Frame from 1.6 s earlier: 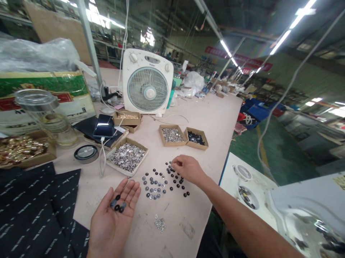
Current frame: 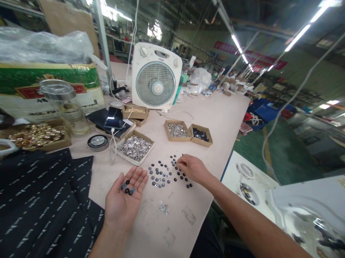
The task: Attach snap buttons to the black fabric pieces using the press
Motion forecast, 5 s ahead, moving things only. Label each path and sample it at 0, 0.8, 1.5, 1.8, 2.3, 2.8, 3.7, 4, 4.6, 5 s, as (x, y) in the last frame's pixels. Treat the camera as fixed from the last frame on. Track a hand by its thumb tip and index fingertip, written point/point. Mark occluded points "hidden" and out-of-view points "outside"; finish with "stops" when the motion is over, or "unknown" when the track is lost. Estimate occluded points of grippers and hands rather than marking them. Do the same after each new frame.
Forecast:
right hand: (178, 165)/(177, 168) (177, 169)/(178, 171) (175, 169)/(174, 171) (175, 168)/(175, 169) (179, 147)/(180, 150) (175, 134)/(175, 134) (201, 175)/(196, 170) (202, 191)/(197, 187) (192, 189)/(189, 188) (182, 187)/(178, 186)

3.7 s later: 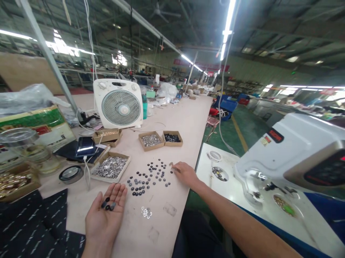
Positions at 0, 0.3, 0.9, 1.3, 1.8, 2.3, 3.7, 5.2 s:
right hand: (176, 171)/(171, 168) (178, 184)/(173, 182) (169, 185)/(167, 186) (160, 186)/(157, 187) (165, 176)/(164, 177) (161, 177)/(159, 178) (158, 175)/(156, 177) (163, 176)/(164, 178)

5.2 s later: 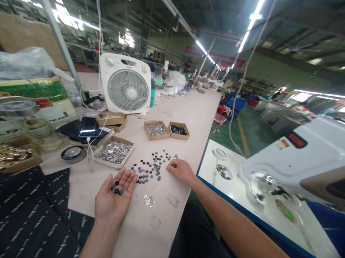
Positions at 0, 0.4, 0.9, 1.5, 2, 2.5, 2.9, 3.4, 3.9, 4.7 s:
pinch of silver snap rings: (175, 156) (175, 156) (175, 156) (176, 158) (167, 164) stops
right hand: (168, 168)/(168, 170) (173, 166)/(171, 168) (169, 173)/(169, 174) (176, 160)/(176, 157) (181, 163)/(178, 161) (178, 167)/(176, 167) (174, 162)/(173, 164) (175, 165)/(172, 165) (174, 160)/(173, 162) (176, 161)/(174, 163)

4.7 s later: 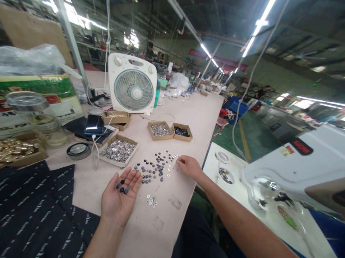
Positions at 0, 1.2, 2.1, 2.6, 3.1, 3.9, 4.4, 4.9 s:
right hand: (179, 163)/(177, 165) (179, 173)/(176, 173) (186, 169)/(184, 169) (181, 161)/(178, 160) (180, 163)/(179, 164) (177, 163)/(180, 165) (181, 166)/(181, 168) (180, 163)/(178, 163)

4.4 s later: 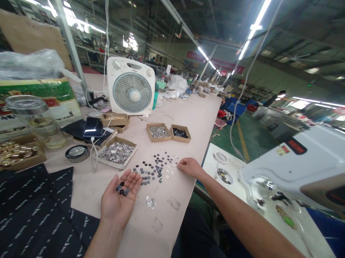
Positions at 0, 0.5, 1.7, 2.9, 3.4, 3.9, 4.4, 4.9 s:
left hand: (120, 177)/(128, 172) (121, 177)/(128, 172) (122, 178)/(129, 172) (117, 167)/(126, 166) unknown

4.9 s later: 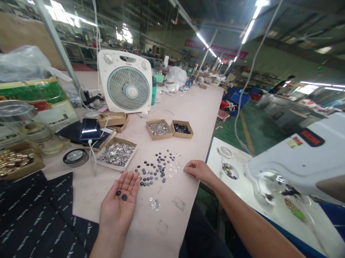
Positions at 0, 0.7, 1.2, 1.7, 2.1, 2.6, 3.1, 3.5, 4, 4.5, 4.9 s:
right hand: (185, 169)/(186, 170) (182, 168)/(185, 169) (184, 167)/(185, 169) (182, 163)/(182, 162) (180, 165)/(180, 164) (181, 163)/(181, 165) (178, 162)/(178, 163) (179, 162)/(179, 163) (181, 162)/(181, 164) (182, 160)/(184, 162) (182, 162)/(184, 164)

